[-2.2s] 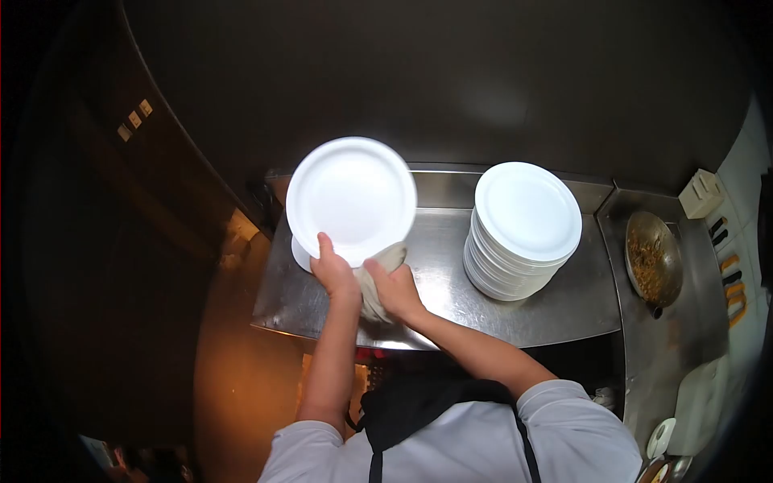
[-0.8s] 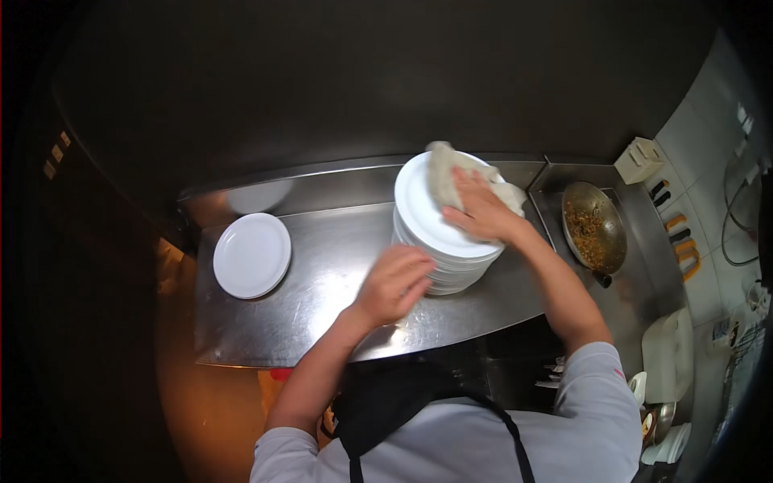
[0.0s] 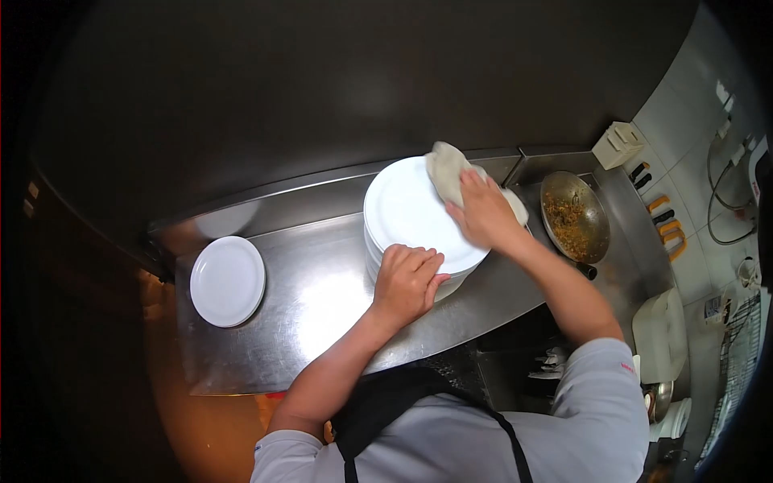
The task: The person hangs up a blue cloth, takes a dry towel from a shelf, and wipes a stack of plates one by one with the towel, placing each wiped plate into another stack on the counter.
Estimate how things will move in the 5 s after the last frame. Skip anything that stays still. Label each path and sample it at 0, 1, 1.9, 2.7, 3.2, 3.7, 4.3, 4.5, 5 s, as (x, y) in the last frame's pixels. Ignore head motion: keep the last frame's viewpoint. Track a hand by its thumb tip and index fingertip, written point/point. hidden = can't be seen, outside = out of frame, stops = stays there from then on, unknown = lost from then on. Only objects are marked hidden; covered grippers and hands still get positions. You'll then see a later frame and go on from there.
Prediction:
beige towel: (459, 179) (453, 188) (473, 185) (452, 233) (291, 234) (310, 259) (286, 348) (291, 342) (389, 303)
white plate: (425, 215) (425, 215) (421, 206) (307, 210) (297, 315) (239, 249) (205, 303) (215, 313) (224, 281)
left hand: (445, 276)/(440, 258) (444, 275)/(420, 242) (383, 183)/(360, 169) (303, 221)/(319, 223) (250, 270)/(271, 269) (175, 304)/(182, 281) (197, 331)/(187, 328) (208, 339)/(200, 338) (218, 316)/(202, 333)
right hand: (449, 206)/(463, 176) (464, 215)/(462, 177) (472, 200)/(487, 175) (423, 297)/(408, 245) (301, 326)/(286, 279) (292, 231)/(299, 209) (271, 337)/(274, 336) (281, 330)/(281, 327) (414, 299)/(409, 266)

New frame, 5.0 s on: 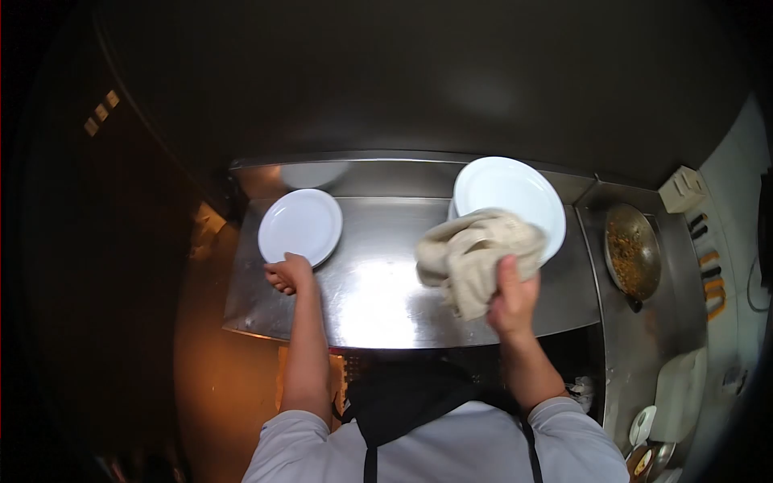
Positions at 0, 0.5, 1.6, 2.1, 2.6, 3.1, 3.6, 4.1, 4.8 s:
beige towel: (477, 257) (477, 179) (526, 220) (477, 216) (549, 186) (503, 228) (428, 290) (420, 188) (355, 283)
white plate: (510, 208) (510, 208) (510, 208) (510, 208) (503, 196) (525, 187) (444, 196) (353, 169) (285, 250)
left hand: (285, 258)/(262, 270) (519, 272)/(527, 252) (508, 260)/(462, 199) (491, 265)/(464, 209) (498, 167)/(471, 154) (498, 157)/(497, 158) (395, 172)/(393, 173) (288, 182)/(288, 168) (274, 272)/(262, 268)
right hand: (501, 255)/(499, 230) (472, 213)/(472, 175) (527, 241)/(539, 210) (482, 263)/(479, 219) (550, 191)/(560, 177) (555, 185)/(528, 173) (472, 211)/(454, 199) (424, 158)/(424, 155) (357, 267)/(357, 269)

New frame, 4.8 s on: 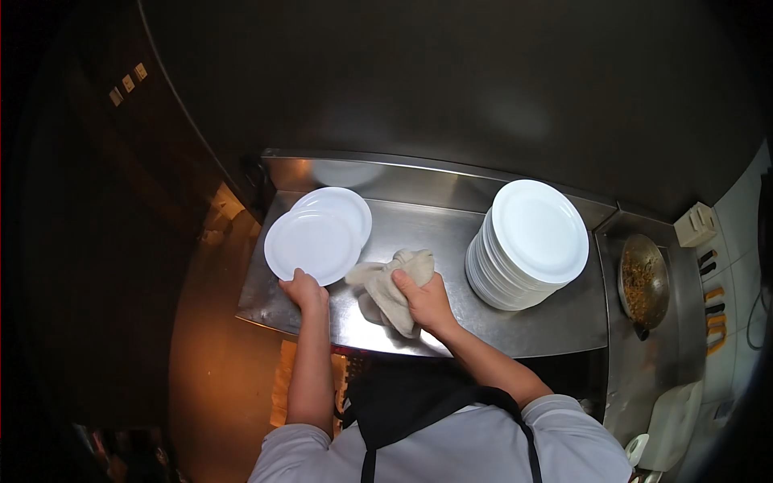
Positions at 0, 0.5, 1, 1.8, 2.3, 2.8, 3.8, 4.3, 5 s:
beige towel: (390, 287) (515, 270) (518, 182) (525, 198) (522, 184) (562, 222) (557, 158) (439, 152) (454, 229)
white plate: (312, 246) (324, 224) (316, 227) stops
white plate: (540, 231) (540, 231) (540, 231) (540, 231) (540, 231) (541, 232) (579, 227) (486, 225) (387, 191)
left hand: (299, 267)/(286, 262) (314, 247)/(289, 258) (549, 292)/(554, 270) (536, 278)/(538, 267) (541, 277)/(500, 218) (514, 215)/(489, 191) (553, 192)/(548, 185) (450, 198)/(450, 200) (315, 216)/(316, 204)
right hand: (396, 272)/(392, 274) (547, 269)/(549, 245) (513, 213)/(514, 185) (521, 229)/(521, 203) (521, 207)/(530, 180) (574, 258)/(581, 228) (607, 204)/(590, 192) (526, 246)/(501, 232) (459, 201)/(463, 184)

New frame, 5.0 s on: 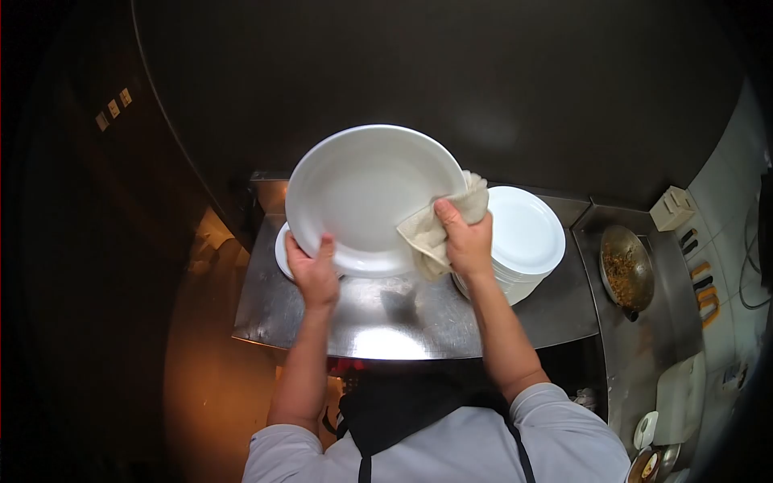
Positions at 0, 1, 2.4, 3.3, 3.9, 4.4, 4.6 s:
beige towel: (437, 227) (402, 291) (534, 209) (545, 193) (524, 202) (536, 239) (513, 199)
white plate: (376, 200) (302, 261) (319, 240) stops
left hand: (314, 224)/(313, 215) (287, 282)/(277, 281) (528, 275)/(504, 244) (540, 200)/(518, 174) (518, 263)/(473, 217) (524, 278)/(471, 217) (524, 277)/(471, 217)
right hand: (440, 201)/(442, 188) (405, 274)/(402, 269) (521, 226)/(528, 209) (554, 178)/(545, 170) (518, 213)/(532, 184) (540, 250)/(542, 220) (505, 210)/(519, 182)

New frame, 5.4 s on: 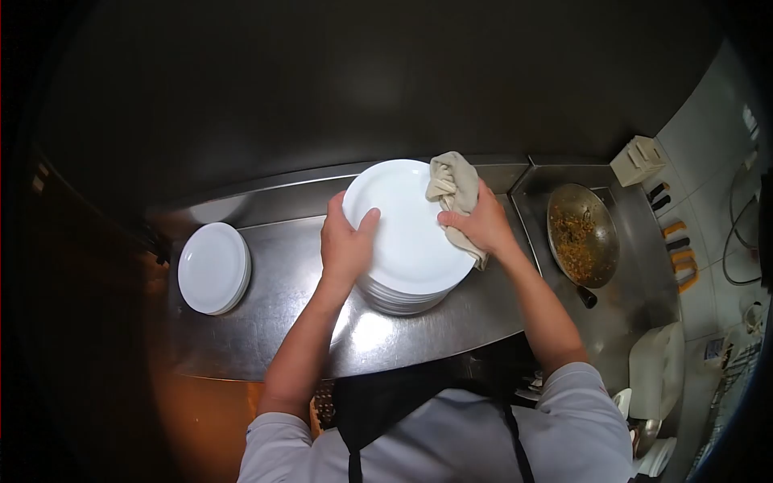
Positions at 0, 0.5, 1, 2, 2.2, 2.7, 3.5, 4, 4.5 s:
beige towel: (455, 196) (429, 92) (278, 183) (279, 240) (267, 347) (295, 342) (347, 256) (348, 250) (423, 267)
white plate: (409, 226) (449, 229) (333, 284) (219, 245) (218, 247) (208, 293) (211, 267) stops
left hand: (372, 212)/(348, 193) (385, 186)/(387, 180) (271, 260)/(279, 251) (165, 284)/(168, 263) (190, 295)/(185, 285) (198, 321)/(192, 321) (417, 317)/(417, 307) (422, 296)/(416, 287) (425, 303)/(413, 291)
right hand: (444, 206)/(462, 177) (460, 159)/(436, 145) (318, 252)/(293, 241) (259, 246)/(264, 232) (244, 329)/(246, 314) (288, 345)/(286, 327) (375, 285)/(362, 236) (364, 268)/(346, 224) (440, 294)/(445, 267)

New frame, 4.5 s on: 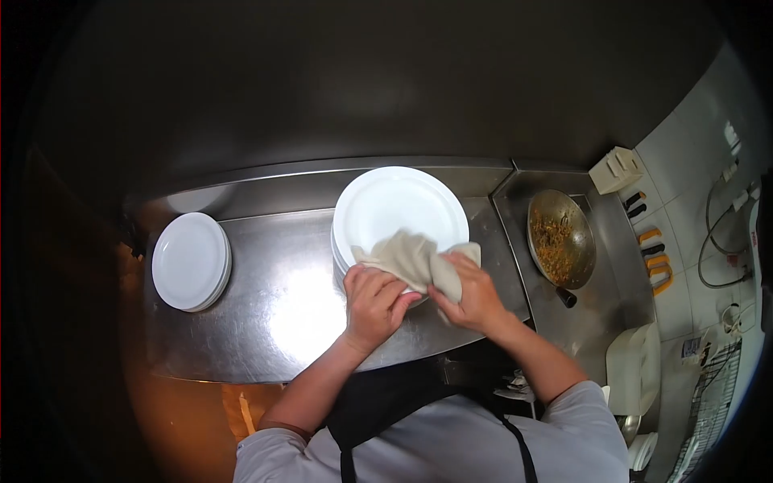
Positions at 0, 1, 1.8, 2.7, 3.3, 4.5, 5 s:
beige towel: (414, 263) (422, 277) (430, 239) (467, 218) (358, 170) (284, 337) (322, 324)
white plate: (401, 228) (401, 228) (401, 228) (325, 197) (313, 301) (186, 287) (188, 266)
left hand: (416, 299)/(405, 287) (411, 289)/(318, 251) (381, 265)/(340, 215) (290, 188)/(292, 186) (257, 271)/(262, 260) (178, 318)/(169, 315) (188, 303)/(178, 306)
right hand: (432, 290)/(436, 264) (457, 277)/(433, 247) (450, 253)/(454, 217) (431, 262)/(409, 239) (357, 247)/(316, 240) (273, 345)/(271, 330) (321, 338)/(311, 309)

